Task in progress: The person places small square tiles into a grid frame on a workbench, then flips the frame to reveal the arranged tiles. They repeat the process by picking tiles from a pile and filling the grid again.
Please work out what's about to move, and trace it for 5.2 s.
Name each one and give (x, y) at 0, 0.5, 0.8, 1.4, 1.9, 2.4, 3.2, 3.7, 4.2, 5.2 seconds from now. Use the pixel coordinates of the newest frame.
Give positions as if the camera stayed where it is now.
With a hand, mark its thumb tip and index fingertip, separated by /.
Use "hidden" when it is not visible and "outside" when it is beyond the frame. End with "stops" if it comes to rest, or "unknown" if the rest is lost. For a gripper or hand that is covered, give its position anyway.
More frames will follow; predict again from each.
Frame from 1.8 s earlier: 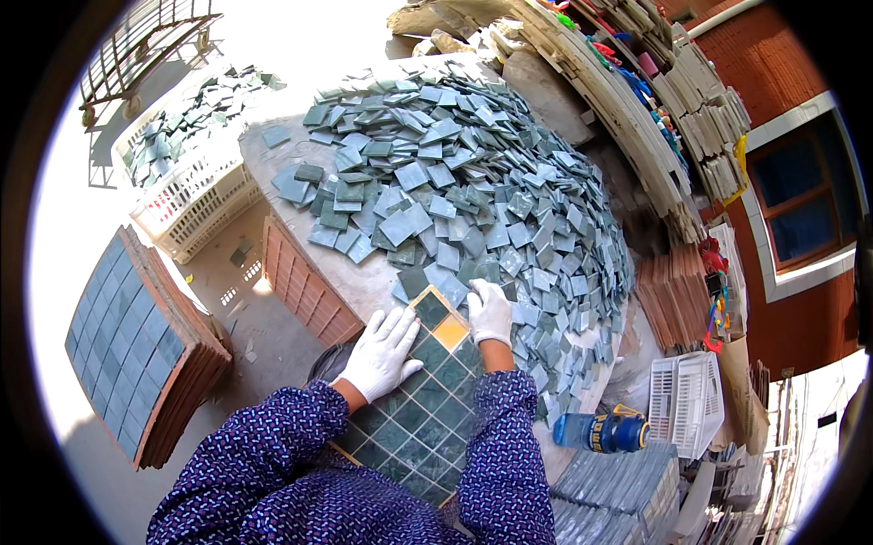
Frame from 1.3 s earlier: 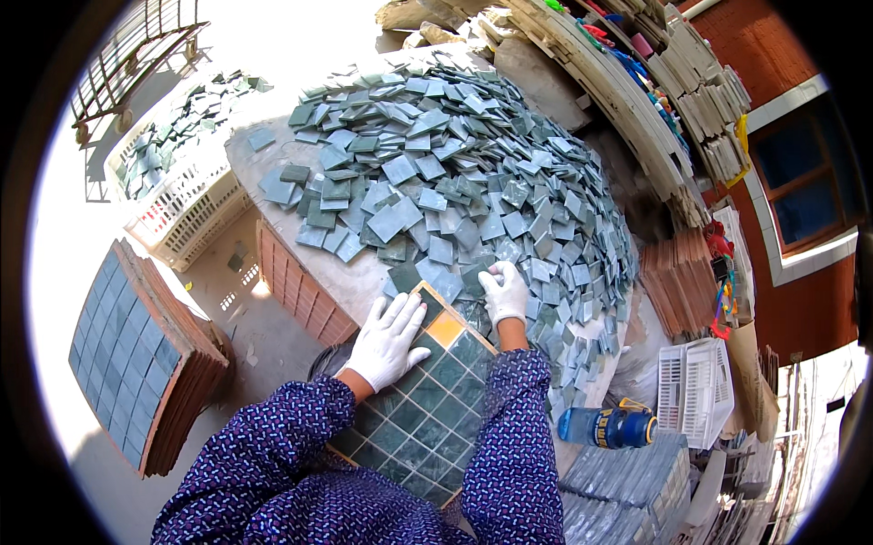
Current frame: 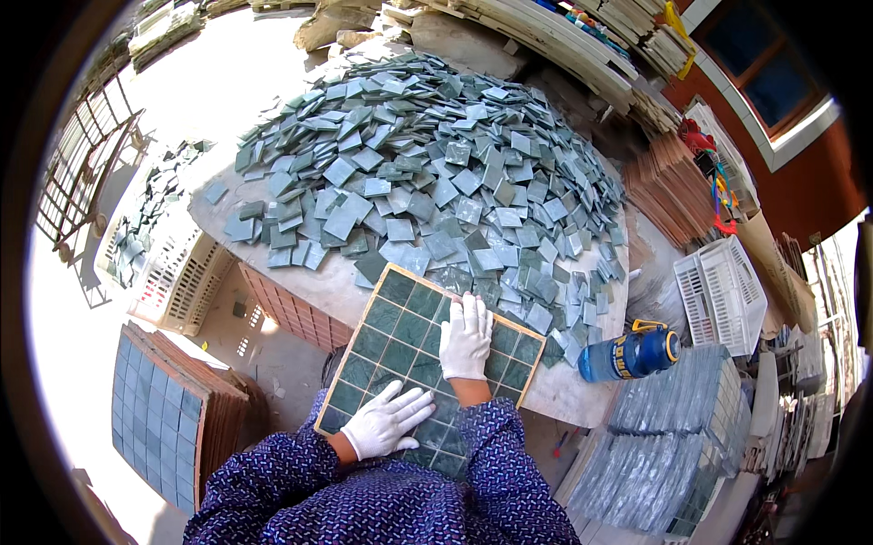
green square stone tile: (432, 335) (412, 354) hidden hidden hidden hidden hidden hidden hidden hidden
green square stone tile: (503, 339) (503, 339) (503, 339) (503, 339) (503, 339) (503, 339) (503, 339) (472, 356) hidden hidden
green square stone tile: hidden hidden hidden hidden hidden hidden hidden hidden (532, 282) (498, 334)
left hand: (421, 443)/(434, 404) (404, 358)/(396, 321) (165, 229)/(171, 222) (258, 361)/(265, 354) (281, 365)/(286, 356) (302, 366)/(306, 356) (320, 387)/(322, 375) (402, 398)/(391, 354) (134, 263)/(127, 247) (257, 372)/(269, 365)
right hand: (445, 323)/(457, 298) (429, 348)/(430, 337) (473, 329)/(473, 320) (493, 255)/(505, 252) (463, 310)/(465, 298) (412, 338)/(444, 300) (500, 356)/(516, 335) (470, 365)/(476, 355) (537, 293)/(548, 272) (495, 343)/(504, 326)

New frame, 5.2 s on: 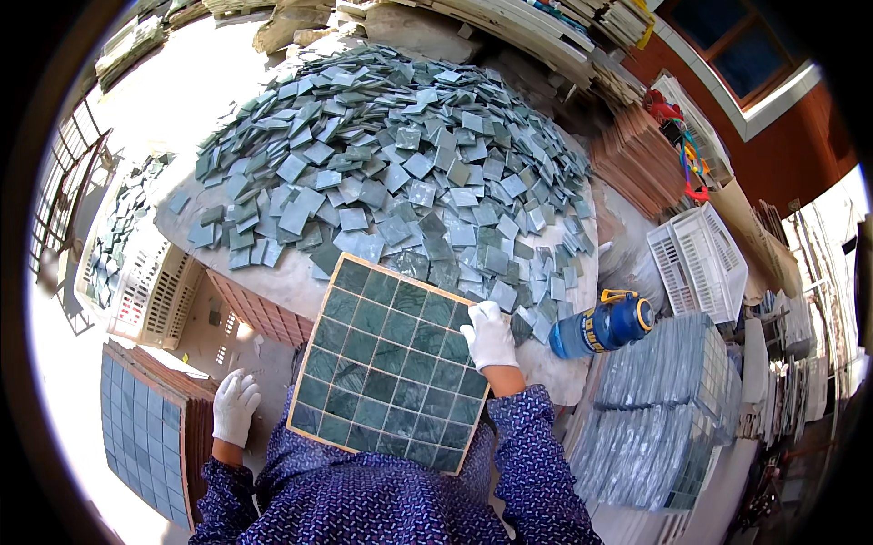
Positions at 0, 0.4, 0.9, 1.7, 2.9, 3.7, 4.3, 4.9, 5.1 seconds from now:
yellow grid frame: (394, 368) (394, 368) (394, 368) (396, 374) (403, 371) (417, 364) (421, 373) (406, 368) (406, 368)
orange-brown backing tray: (258, 311) (258, 311) (258, 311) (258, 311) (258, 311) (258, 311) (253, 311) (233, 330) (199, 361)
green square stone tile: (381, 287) (381, 287) (381, 287) (374, 297) (372, 304) (388, 292) (382, 294) (367, 301) (367, 301)
green square stone tile: (409, 298) (409, 298) (409, 298) (405, 306) (401, 314) (417, 303) (410, 305) (397, 311) (397, 311)
left hand: (229, 377)/(241, 369) (250, 386)/(257, 378) (266, 396)/(264, 376) (302, 412)/(295, 378) (427, 481)/(450, 443) (295, 325)/(282, 321) (295, 296)/(284, 309) (242, 329)/(247, 325) (192, 358)/(195, 346)
right hand: (461, 329)/(469, 311) (373, 380)/(397, 329) (419, 337)/(453, 300) (452, 380)/(480, 343) (489, 440)/(502, 425) (509, 422)/(514, 412) (521, 420)/(529, 412) (539, 424)/(543, 416) (547, 412)/(547, 400)

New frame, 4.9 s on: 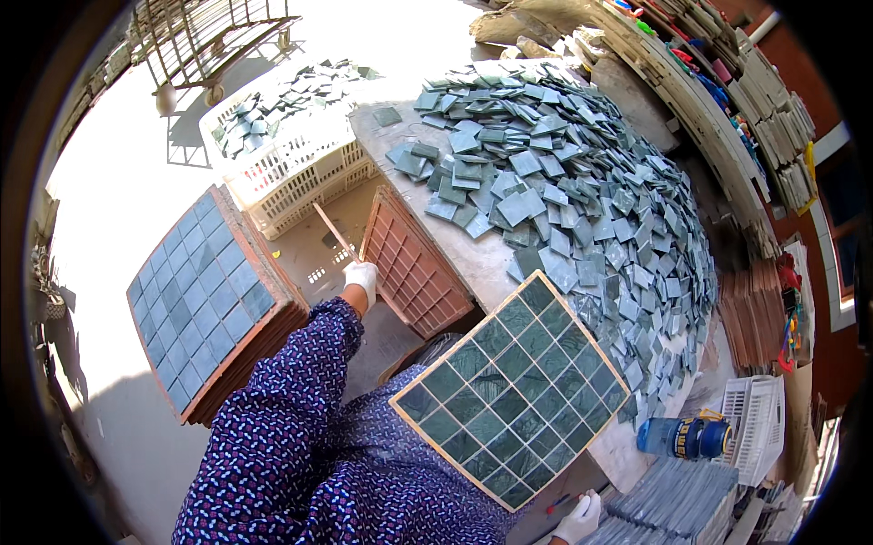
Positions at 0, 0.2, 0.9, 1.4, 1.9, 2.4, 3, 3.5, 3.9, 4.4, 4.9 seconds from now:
yellow grid frame: (516, 392) (516, 392) (516, 392) (516, 392) hidden hidden (534, 424) (508, 396) (499, 398) (502, 405) (512, 415)
orange-brown backing tray: (360, 263) (334, 272) (558, 335) (524, 412) (528, 398) (521, 392) (533, 459) hidden hidden hidden hidden
left hand: (362, 267)/(367, 265) (316, 263)/(323, 254) (322, 374)/(358, 326) (395, 402)/(388, 386) (466, 321)/(469, 324) (478, 337)/(476, 336) (472, 375)/(503, 358) (439, 339)/(466, 334) (515, 310)/(530, 289) (439, 375)/(460, 346) (381, 341)/(407, 321)
right hand: (592, 494)/(594, 489) (608, 486)/(611, 476) (570, 477)/(563, 433) (541, 471)/(539, 462) (577, 440)/(570, 441) (559, 434)/(556, 423) (606, 466)/(617, 457) (566, 446)/(574, 442) (592, 390)/(601, 377) (528, 458)/(552, 444) (575, 503)/(580, 476)

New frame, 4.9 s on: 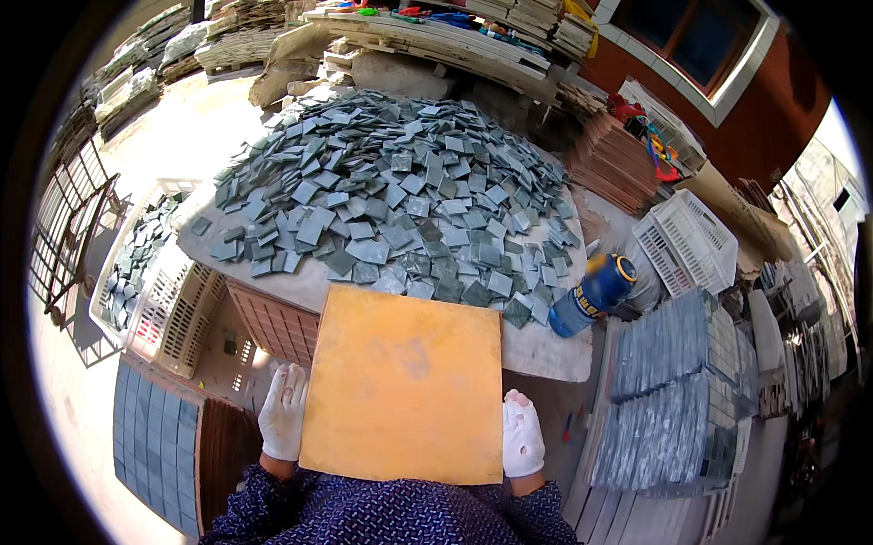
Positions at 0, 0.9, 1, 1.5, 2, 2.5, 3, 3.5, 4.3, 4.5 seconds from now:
yellow grid frame: (408, 381) (437, 190) (431, 199) (427, 227) stops
left hand: (271, 386)/(284, 362) (357, 230)/(352, 226) (364, 224)/(358, 222) (434, 372)/(422, 320) (499, 415)/(493, 367) (463, 458)/(453, 403) (501, 454)/(508, 407) (385, 405)/(376, 359) (362, 432)/(336, 384) (418, 432)/(400, 381)
right hand: (529, 416)/(517, 392) (492, 254)/(515, 250) (492, 251)/(508, 247) (521, 347)/(537, 326) (549, 402)/(558, 385) (560, 436)/(570, 421) (555, 428)/(565, 410) (465, 446)/(492, 407) (392, 429)/(392, 383) (491, 409)/(501, 382)

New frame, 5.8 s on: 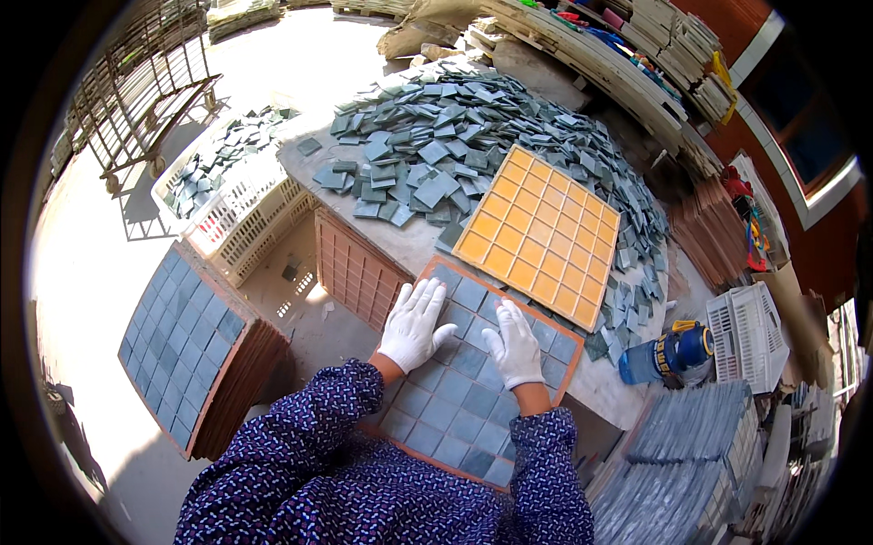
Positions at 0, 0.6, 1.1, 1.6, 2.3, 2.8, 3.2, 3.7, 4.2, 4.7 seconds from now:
orange-brown backing tray: (469, 375) (469, 375) (469, 375) (469, 375) (470, 367) (462, 364) (462, 359) stops
left hand: (455, 330)/(446, 287) (421, 388)/(406, 336) (439, 376)/(441, 328) (409, 373)/(406, 325) (382, 404)/(369, 355) (386, 406)/(376, 359) stops
right hand: (486, 330)/(502, 302) (446, 323)/(460, 289) (460, 311)/(471, 282) (440, 316)/(460, 283) (468, 295)/(477, 281) (500, 291)/(504, 288) (490, 292)/(493, 287) (489, 286)/(491, 286) (552, 299)/(558, 299) (476, 315)/(484, 298)

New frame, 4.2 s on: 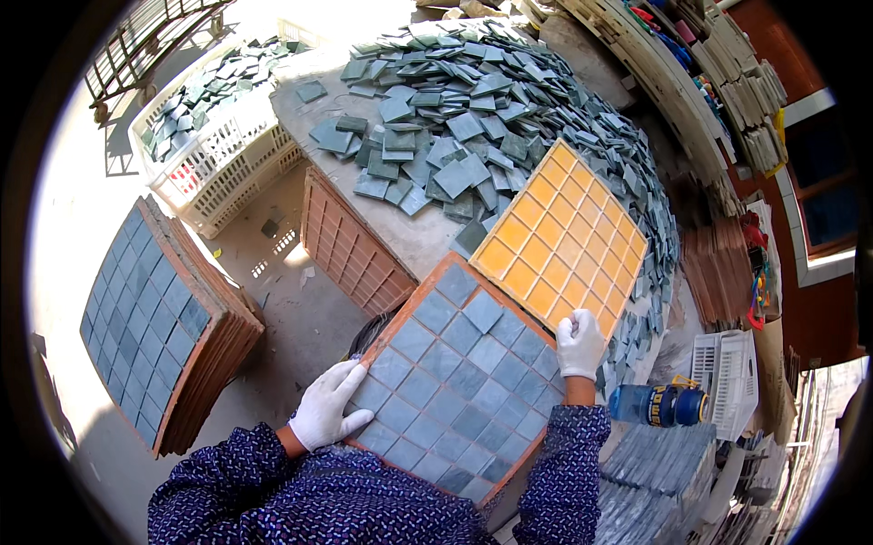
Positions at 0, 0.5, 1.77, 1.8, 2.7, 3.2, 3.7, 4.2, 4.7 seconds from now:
orange-brown backing tray: (460, 377) (465, 379) (455, 378) (454, 377) (150, 349) (137, 334) (149, 312) (133, 317) (133, 317)
blue-gray square stone tile: (483, 311) (482, 305) (472, 286) (473, 284) (95, 311) hidden hidden hidden hidden
left hand: (369, 415)/(364, 366) (368, 409)/(365, 359) (366, 372)/(359, 368) (367, 369)/(360, 366) (126, 425)/(136, 407) (115, 403)/(126, 388) (123, 387)/(137, 407) (214, 351)/(184, 294) (221, 333)/(202, 272)
right hand: (565, 322)/(571, 322) (484, 330)/(496, 313) (503, 470)/(498, 469) (504, 468)/(499, 468) (250, 317)/(244, 310) (212, 280)/(209, 278) (411, 315)/(397, 308) (500, 374)/(485, 362) (583, 337)/(559, 330)

